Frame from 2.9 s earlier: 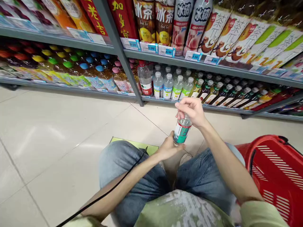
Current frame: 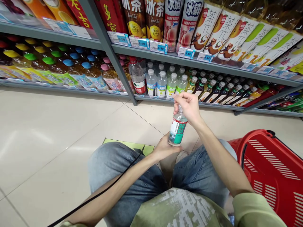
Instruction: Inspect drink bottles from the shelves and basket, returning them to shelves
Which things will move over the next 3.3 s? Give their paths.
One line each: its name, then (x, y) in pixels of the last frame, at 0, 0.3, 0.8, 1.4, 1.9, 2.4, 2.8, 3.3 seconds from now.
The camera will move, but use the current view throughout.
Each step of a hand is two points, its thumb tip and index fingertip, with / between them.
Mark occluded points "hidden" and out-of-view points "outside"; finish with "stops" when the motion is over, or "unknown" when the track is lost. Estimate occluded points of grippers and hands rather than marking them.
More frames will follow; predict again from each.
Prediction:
clear bottle with green and white label: (178, 127) (178, 127) (178, 127) (183, 121) (179, 125) (181, 125) (182, 122) (178, 120)
left hand: (183, 148)/(177, 141) (183, 148)/(177, 140) (182, 147)/(175, 134) (176, 135)/(177, 136) (169, 132)/(179, 141) (169, 131)/(175, 142) (171, 132)/(174, 134) (177, 137)/(167, 126)
right hand: (172, 95)/(177, 104) (171, 94)/(175, 104) (171, 95)/(175, 104) (184, 90)/(185, 98) (182, 91)/(184, 98) (183, 91)/(185, 97) (185, 90)/(187, 96) (185, 90)/(185, 94)

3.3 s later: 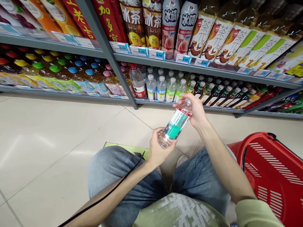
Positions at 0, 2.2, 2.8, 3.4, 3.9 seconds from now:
clear bottle with green and white label: (176, 124) (171, 123) (165, 119) (166, 116) (166, 121)
left hand: (176, 141)/(166, 129) (165, 140)/(173, 140) (166, 131)/(156, 125) (164, 129)/(154, 121) (174, 137)/(167, 130)

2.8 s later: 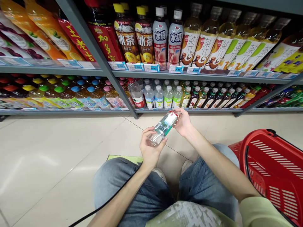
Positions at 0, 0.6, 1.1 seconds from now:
left hand: (166, 139)/(156, 133) (164, 136)/(154, 130) (174, 143)/(167, 137)
right hand: (176, 110)/(174, 112) (172, 106)/(173, 108) (159, 111)/(162, 111)

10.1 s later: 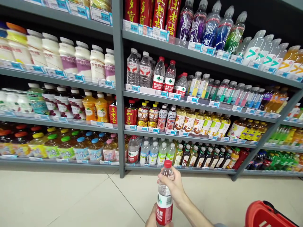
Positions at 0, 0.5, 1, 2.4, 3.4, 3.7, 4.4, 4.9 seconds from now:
red-capped water bottle with red and white label: (165, 195) (163, 196) (164, 197) (169, 190) (168, 191) (169, 190) (177, 192) (172, 187)
right hand: (159, 175)/(162, 171) (157, 174)/(160, 171) (159, 173)/(161, 169) (174, 162)/(174, 167) (173, 165)/(174, 168) (175, 163)/(176, 165) (179, 161)/(181, 160) (174, 164)/(177, 163)

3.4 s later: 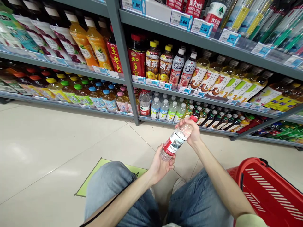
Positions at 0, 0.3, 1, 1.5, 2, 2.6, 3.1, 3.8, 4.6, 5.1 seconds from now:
red-capped water bottle with red and white label: (177, 139) (178, 139) (184, 142) (182, 137) (188, 134) (196, 119) (222, 50) (191, 40) stops
left hand: (164, 143)/(173, 152) (165, 143)/(175, 150) (184, 165)/(178, 142) (164, 157)/(169, 147) (139, 110)/(139, 107) (183, 134)/(191, 121) (200, 80)/(208, 59) (179, 54)/(189, 17) (178, 51)/(187, 30) (177, 53)/(187, 30)
right hand: (185, 120)/(185, 123) (187, 119)/(187, 121) (189, 118)/(192, 118) (185, 119)/(188, 119) (193, 117)/(195, 117) (202, 109)/(202, 111) outside/(266, 1) outside outside unknown

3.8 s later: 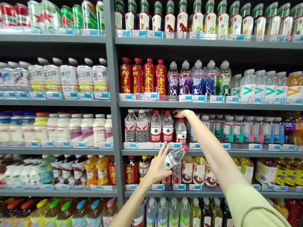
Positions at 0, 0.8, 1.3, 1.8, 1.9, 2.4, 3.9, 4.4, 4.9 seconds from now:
red-capped water bottle with red and white label: (174, 158) (174, 156) (173, 156) (173, 157) (174, 157) (184, 161) (181, 115) (175, 116) (172, 123)
left hand: (168, 170)/(169, 145) (166, 169)/(170, 150) (166, 170)/(170, 150) (167, 171)/(170, 150) (167, 171)/(170, 150) (175, 173)/(181, 151) (173, 147)/(168, 137) stops

